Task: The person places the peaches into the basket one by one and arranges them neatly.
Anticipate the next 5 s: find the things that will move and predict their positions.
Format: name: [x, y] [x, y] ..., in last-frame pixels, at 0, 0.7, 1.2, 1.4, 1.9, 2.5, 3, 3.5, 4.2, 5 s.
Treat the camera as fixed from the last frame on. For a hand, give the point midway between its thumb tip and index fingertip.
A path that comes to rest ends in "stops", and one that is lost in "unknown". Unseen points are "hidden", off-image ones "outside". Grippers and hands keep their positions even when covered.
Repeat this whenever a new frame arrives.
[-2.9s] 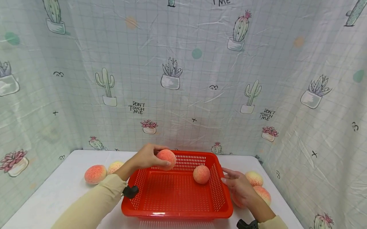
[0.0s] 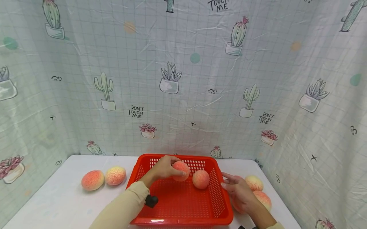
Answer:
round pink peach: [181, 171] [182, 172] [183, 173] [183, 174] [183, 176] [184, 177] stops
left hand: [184, 169] [185, 171] [186, 172] [185, 173] [185, 176] [185, 177] [185, 178] [180, 171] [144, 157] [101, 162]

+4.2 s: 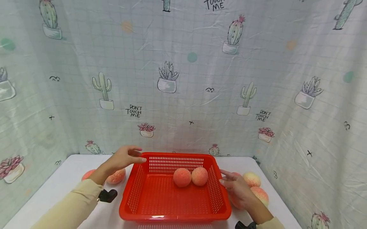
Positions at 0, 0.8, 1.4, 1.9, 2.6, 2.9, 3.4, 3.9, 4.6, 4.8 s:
oval pink and yellow peach: [90, 177] [90, 177] [93, 178] [93, 178] [89, 176] [90, 174] [92, 174] [98, 171] [110, 167] [112, 166]
left hand: [143, 156] [100, 161] [92, 176] [92, 177] [89, 174] [89, 174] [92, 173] [99, 170] [110, 167] [114, 166]

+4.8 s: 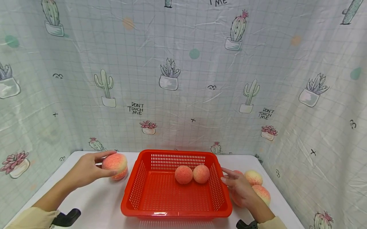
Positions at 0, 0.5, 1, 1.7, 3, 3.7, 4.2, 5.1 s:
oval pink and yellow peach: [114, 163] [125, 161] [136, 159] [146, 158] [159, 160] [163, 165] [165, 167] [166, 172]
left hand: [116, 163] [126, 160] [137, 159] [148, 158] [161, 160] [165, 165] [166, 167] [168, 171]

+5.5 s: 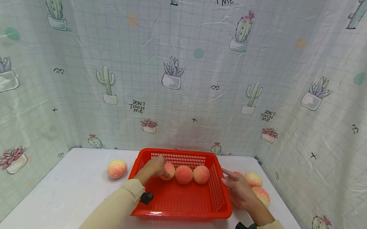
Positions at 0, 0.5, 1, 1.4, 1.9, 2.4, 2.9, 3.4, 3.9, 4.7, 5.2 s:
oval pink and yellow peach: [167, 171] [162, 179] [167, 171] stops
left hand: [167, 172] [164, 170] [165, 171] [164, 171] [157, 160] [136, 148] [117, 160] [117, 167] [117, 168] [114, 166] [116, 164]

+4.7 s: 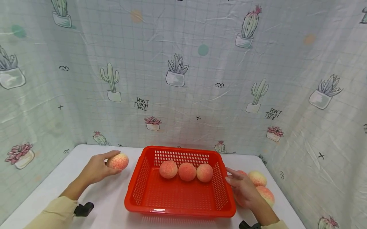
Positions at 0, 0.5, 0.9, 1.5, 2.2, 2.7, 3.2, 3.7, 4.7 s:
speckled yellow and pink peach: [118, 162] [119, 161] [122, 159] [128, 160] [142, 161] [148, 164] [152, 168] [155, 174] [155, 179]
left hand: [118, 163] [120, 161] [124, 160] [129, 161] [143, 162] [149, 165] [154, 169] [158, 176] [157, 181]

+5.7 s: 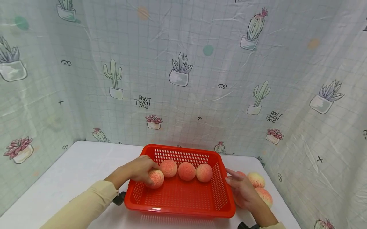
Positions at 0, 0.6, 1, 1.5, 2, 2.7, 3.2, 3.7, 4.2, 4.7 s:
speckled yellow and pink peach: [155, 179] [155, 180] [151, 192] [155, 183] [154, 181] stops
left hand: [156, 180] [156, 177] [155, 176] [154, 186] [153, 181] [153, 176] [144, 163] [139, 165] [139, 167] [139, 169]
right hand: [224, 172] [225, 172] [225, 172] [225, 172] [224, 171] [225, 172] [225, 172] [225, 172] [227, 174] [236, 173]

